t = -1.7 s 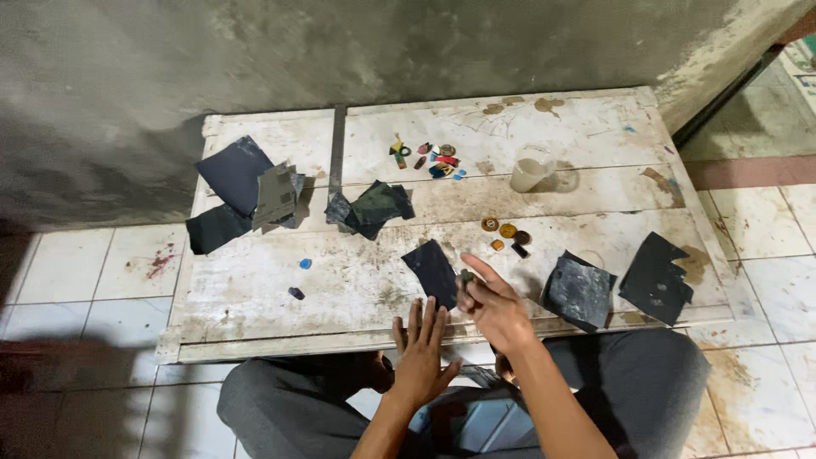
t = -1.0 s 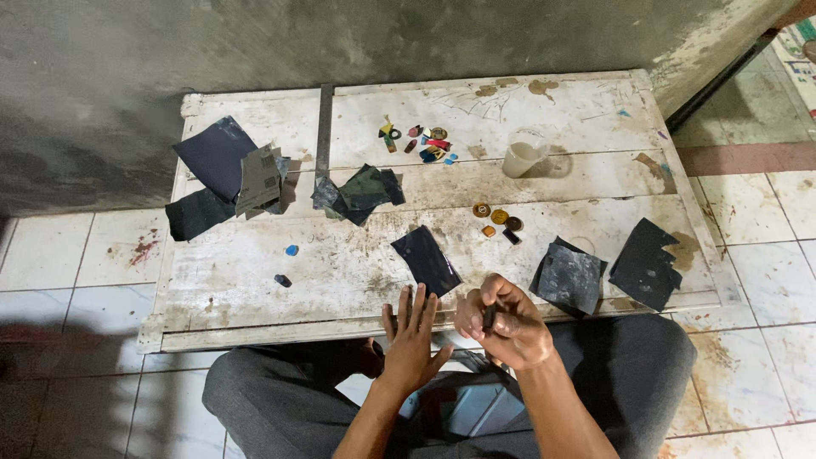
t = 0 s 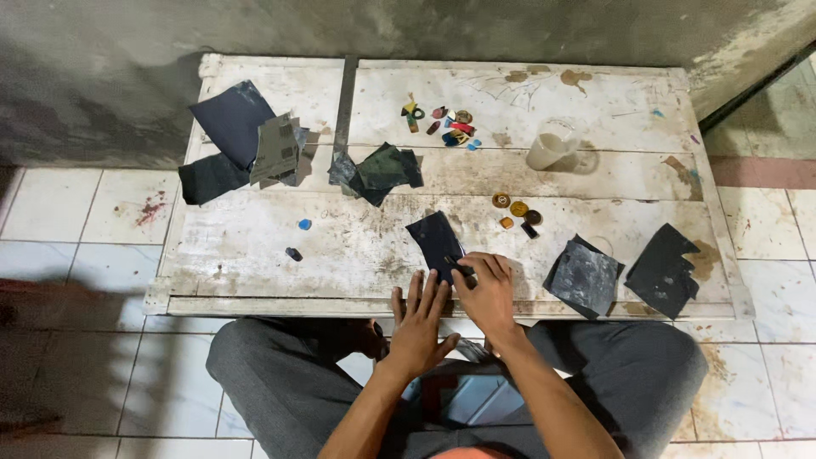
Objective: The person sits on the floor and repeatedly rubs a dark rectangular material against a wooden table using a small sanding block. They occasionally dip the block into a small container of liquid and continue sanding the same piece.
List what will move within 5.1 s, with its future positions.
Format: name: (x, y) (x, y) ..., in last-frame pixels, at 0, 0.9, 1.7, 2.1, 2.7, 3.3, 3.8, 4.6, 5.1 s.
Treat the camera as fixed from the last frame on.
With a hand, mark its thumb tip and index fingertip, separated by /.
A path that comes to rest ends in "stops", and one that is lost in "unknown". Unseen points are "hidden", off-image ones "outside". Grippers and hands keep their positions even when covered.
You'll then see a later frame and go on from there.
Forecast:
small dark block: (462, 269) (473, 279) (457, 252) (451, 227) (451, 235) (456, 241) (471, 277) (461, 257) (474, 283)
left hand: (459, 334)/(445, 283) (459, 335)/(445, 282) (463, 331)/(445, 280) (463, 328)/(445, 279) (462, 329)/(443, 279) (459, 319)/(444, 279) (452, 311)/(440, 272) (450, 302)/(441, 266) (452, 298)/(442, 266)
right hand: (457, 270)/(459, 263) (466, 272)/(467, 281) (458, 255)/(452, 242) (445, 223)/(441, 218) (439, 226)/(441, 219) (449, 237)/(447, 231) (463, 273)/(461, 266) (450, 251)/(449, 245) (464, 274)/(464, 267)

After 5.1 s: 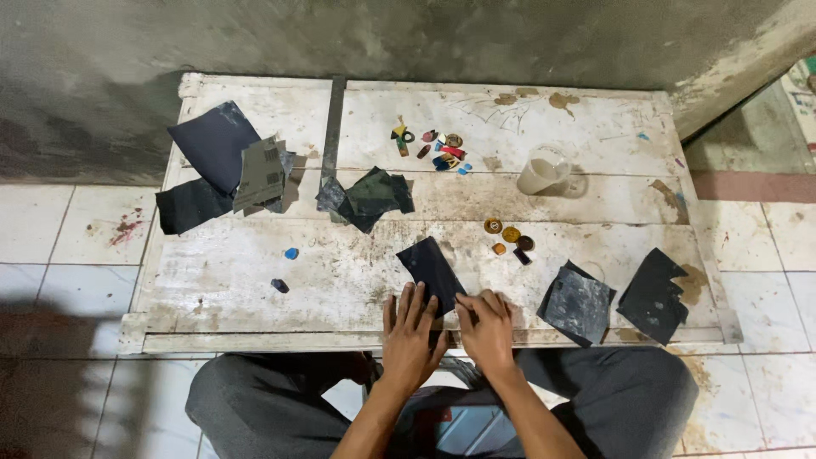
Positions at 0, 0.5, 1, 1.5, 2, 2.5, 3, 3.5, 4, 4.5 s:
small dark block: (469, 314) (448, 263) (449, 266) (457, 297) (460, 306) (444, 260) hidden hidden hidden hidden
left hand: (446, 331)/(436, 298) (442, 335)/(437, 304) (443, 330)/(436, 305) (440, 331)/(435, 307) (441, 329)/(437, 308) (441, 331)/(437, 306) (446, 330)/(442, 307) (443, 332)/(436, 316) (445, 346)/(437, 308) (446, 348)/(438, 311)
right hand: (459, 305)/(458, 297) (440, 259)/(437, 250) (438, 260)/(440, 249) (450, 293)/(447, 284) (451, 298)/(447, 290) (436, 255)/(435, 250) (430, 257)/(432, 258) (439, 284)/(439, 285) (443, 308)/(445, 309) (429, 282)/(428, 280)

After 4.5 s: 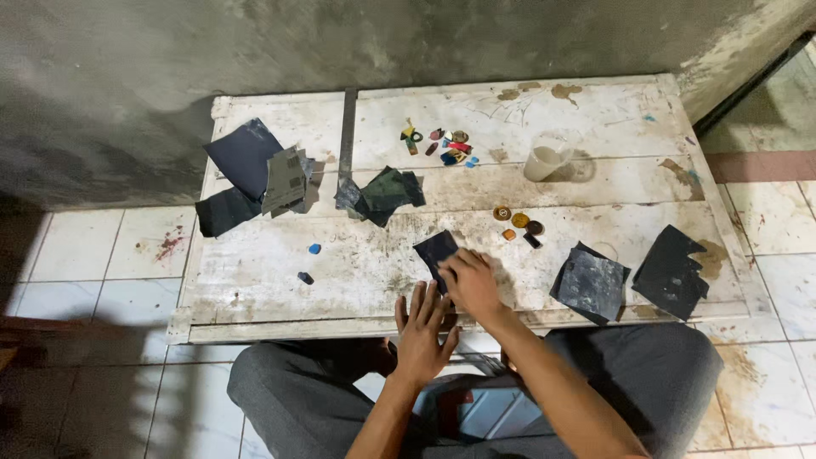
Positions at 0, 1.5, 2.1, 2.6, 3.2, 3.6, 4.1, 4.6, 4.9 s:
small dark block: hidden (468, 303) (469, 302) (450, 269) (443, 255) (456, 285) (469, 302) (449, 267) (468, 294)
right hand: (441, 270)/(441, 268) (455, 299)/(455, 296) (454, 297)/(456, 297) (436, 264)/(441, 264) (431, 253)/(436, 251) (444, 277)/(448, 284) (455, 296)/(459, 299) (436, 264)/(444, 266) (455, 287)/(459, 292)

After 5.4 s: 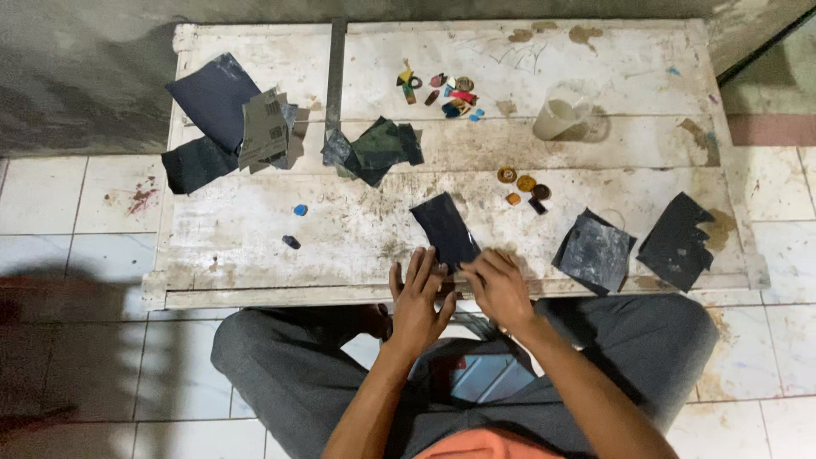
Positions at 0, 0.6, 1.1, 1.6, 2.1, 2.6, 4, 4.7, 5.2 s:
small dark block: (476, 278) (458, 253) (442, 223) (447, 230) (466, 263) (468, 261) (472, 273) (472, 267) (473, 229)
right hand: (462, 266)/(464, 274) (445, 245)/(452, 255) (431, 220)/(436, 219) (435, 222)/(439, 226) (452, 257)/(458, 261) (454, 255)/(457, 256) (460, 264)/(463, 270) (457, 257)/(465, 266) (474, 232)/(466, 222)

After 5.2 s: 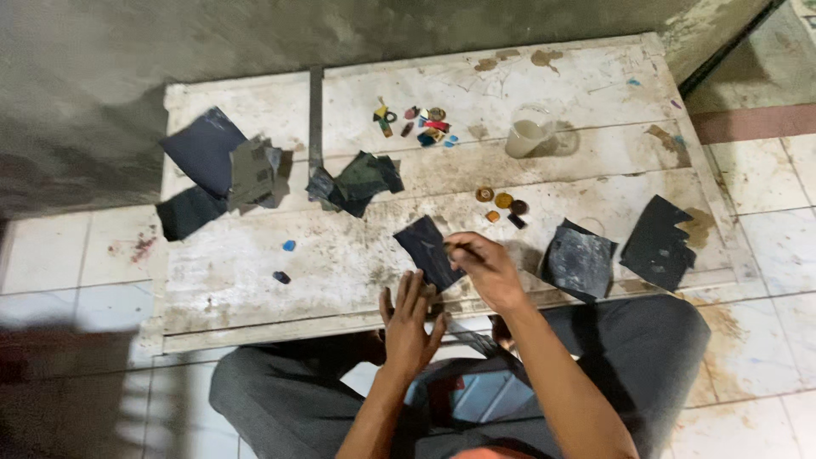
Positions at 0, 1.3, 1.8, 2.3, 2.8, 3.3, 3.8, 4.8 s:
small dark block: (454, 249) (463, 275) (430, 271) (433, 261) (447, 287) (451, 288) (435, 257) (435, 252)
right hand: (455, 251)/(447, 242) (459, 274)/(461, 265) (425, 273)/(425, 263) (423, 258)/(425, 252) (433, 283)/(434, 279) (441, 285)/(440, 280) (424, 254)/(424, 250) (427, 251)/(426, 246)

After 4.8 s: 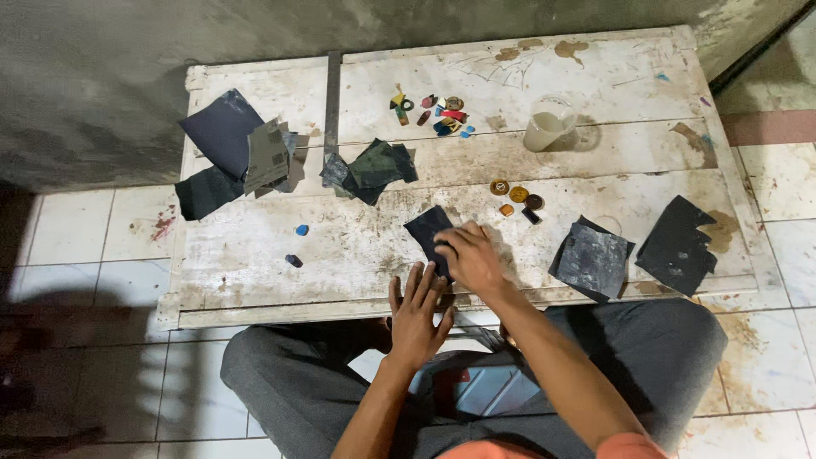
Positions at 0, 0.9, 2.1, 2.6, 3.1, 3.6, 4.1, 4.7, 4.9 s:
small dark block: (444, 245) (454, 266) (452, 266) (504, 273) (461, 263) (460, 274) (455, 252) (472, 253) (470, 266)
right hand: (436, 243)/(435, 238) (447, 268)/(446, 262) (445, 268)/(444, 262) (509, 274)/(499, 266) (451, 260)/(452, 253) (452, 273)/(450, 267) (445, 254)/(445, 247) (482, 258)/(472, 248) (460, 268)/(455, 261)

